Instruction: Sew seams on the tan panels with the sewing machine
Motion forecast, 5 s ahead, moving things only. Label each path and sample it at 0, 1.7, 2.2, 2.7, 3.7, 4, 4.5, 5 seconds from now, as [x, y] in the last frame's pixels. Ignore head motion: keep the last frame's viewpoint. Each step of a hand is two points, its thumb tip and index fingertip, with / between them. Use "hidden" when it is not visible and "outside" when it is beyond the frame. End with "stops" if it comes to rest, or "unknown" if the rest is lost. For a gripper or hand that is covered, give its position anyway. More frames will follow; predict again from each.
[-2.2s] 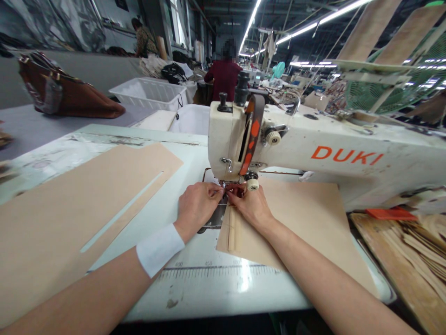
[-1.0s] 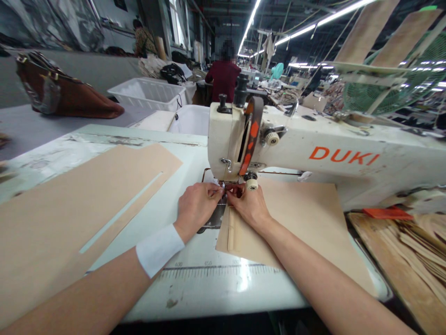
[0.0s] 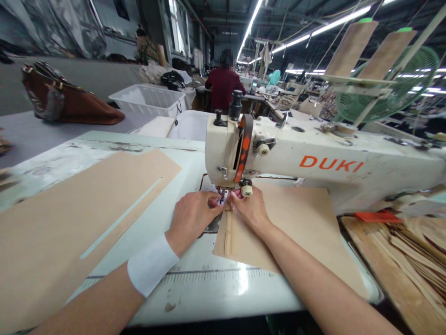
tan panel with zipper along its edge: [286, 230] [283, 250] [285, 243] [284, 244] [302, 267] [300, 261] [293, 257] [291, 262]
large tan panel with long slot: [75, 228] [75, 228] [75, 228] [86, 245] [178, 280] [183, 262] [177, 251] [171, 268]
left hand: [223, 202]/[220, 198] [210, 289]/[219, 291] unknown
right hand: [233, 196]/[236, 197] [227, 241]/[216, 230] [228, 234]/[218, 219] [227, 229]/[215, 218] [230, 258]/[214, 240] [235, 266]/[215, 245] [234, 260]/[215, 240] [233, 258]/[217, 238]

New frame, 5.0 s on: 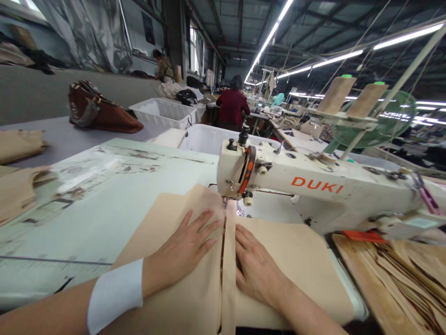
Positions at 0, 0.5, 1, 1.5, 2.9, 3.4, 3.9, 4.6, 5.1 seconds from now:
tan panel with zipper along its edge: [282, 268] [281, 267] [279, 264] [280, 259] [280, 260] [278, 242] [275, 238] [276, 234] [276, 243]
large tan panel with long slot: [178, 265] [176, 267] [176, 257] [176, 248] [174, 250] [183, 228] [183, 224] [183, 223] [185, 229]
left hand: [214, 240]/[224, 223] [216, 241]/[224, 226] [219, 246]/[225, 224] [219, 247]/[225, 224] [217, 252]/[223, 227] [220, 236]/[227, 214] stops
right hand: [231, 261]/[218, 242] [232, 261]/[219, 239] [232, 234]/[221, 226] [234, 234]/[220, 223] [235, 234]/[221, 226] [236, 222]/[223, 209] [236, 224]/[223, 212] [237, 224]/[223, 208] [236, 221]/[223, 208]

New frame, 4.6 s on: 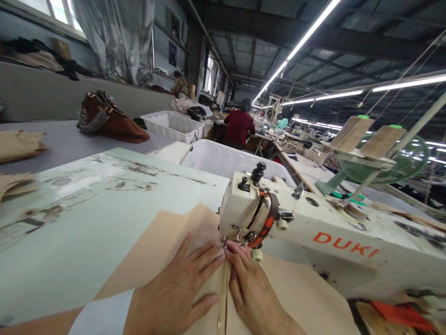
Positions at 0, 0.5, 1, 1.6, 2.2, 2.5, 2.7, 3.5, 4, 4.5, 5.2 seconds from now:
tan panel with zipper along its edge: [289, 301] [290, 318] outside outside outside outside outside outside outside outside outside
large tan panel with long slot: [171, 277] [172, 286] outside outside hidden hidden outside hidden outside hidden outside
left hand: [213, 293]/[229, 258] [214, 292]/[229, 258] outside outside unknown
right hand: [238, 275]/[223, 250] [238, 271]/[223, 250] outside outside outside outside outside outside outside outside outside

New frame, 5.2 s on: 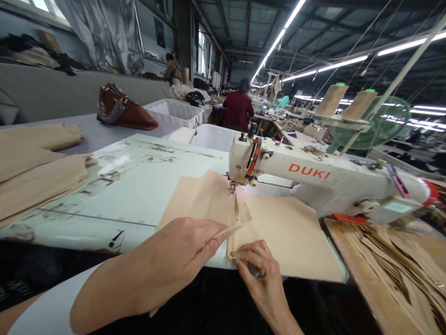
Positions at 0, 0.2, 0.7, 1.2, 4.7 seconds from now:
tan panel with zipper along its edge: [282, 234] [283, 234] [285, 234] [287, 233] [282, 209]
large tan panel with long slot: [195, 225] [195, 229] [193, 232] [199, 233] [201, 202]
left hand: [218, 237]/[234, 238] [215, 245]/[232, 246] [212, 267]/[229, 270] [217, 271]/[228, 276] [223, 242]/[235, 216]
right hand: [239, 260]/[232, 259] [239, 260]/[232, 259] [245, 273]/[238, 276] [247, 270]/[237, 273] [242, 190]/[240, 186]

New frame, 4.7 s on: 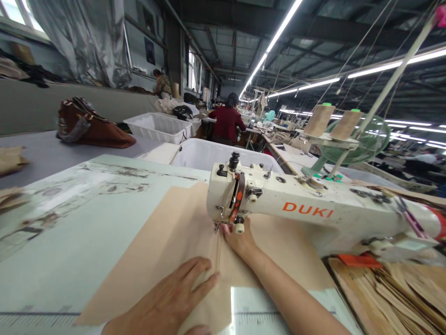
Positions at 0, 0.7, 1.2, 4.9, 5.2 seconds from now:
tan panel with zipper along its edge: [279, 254] [273, 246] [271, 235] [211, 327] [219, 334]
large tan panel with long slot: [171, 256] [174, 237] [176, 227] [266, 267] [266, 265]
left hand: [197, 326]/[216, 280] [203, 291]/[219, 257] [204, 271]/[220, 244] [203, 272]/[228, 269] [197, 276]/[232, 275]
right hand: [228, 227]/[226, 221] [229, 242]/[219, 227] [230, 247]/[216, 243] unknown

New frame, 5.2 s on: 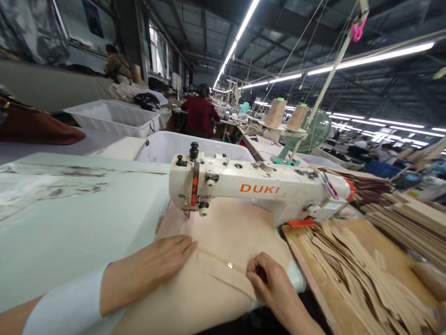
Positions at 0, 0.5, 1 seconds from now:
right hand: [255, 273]/[253, 276] [252, 271]/[251, 272] [266, 252]/[268, 264]

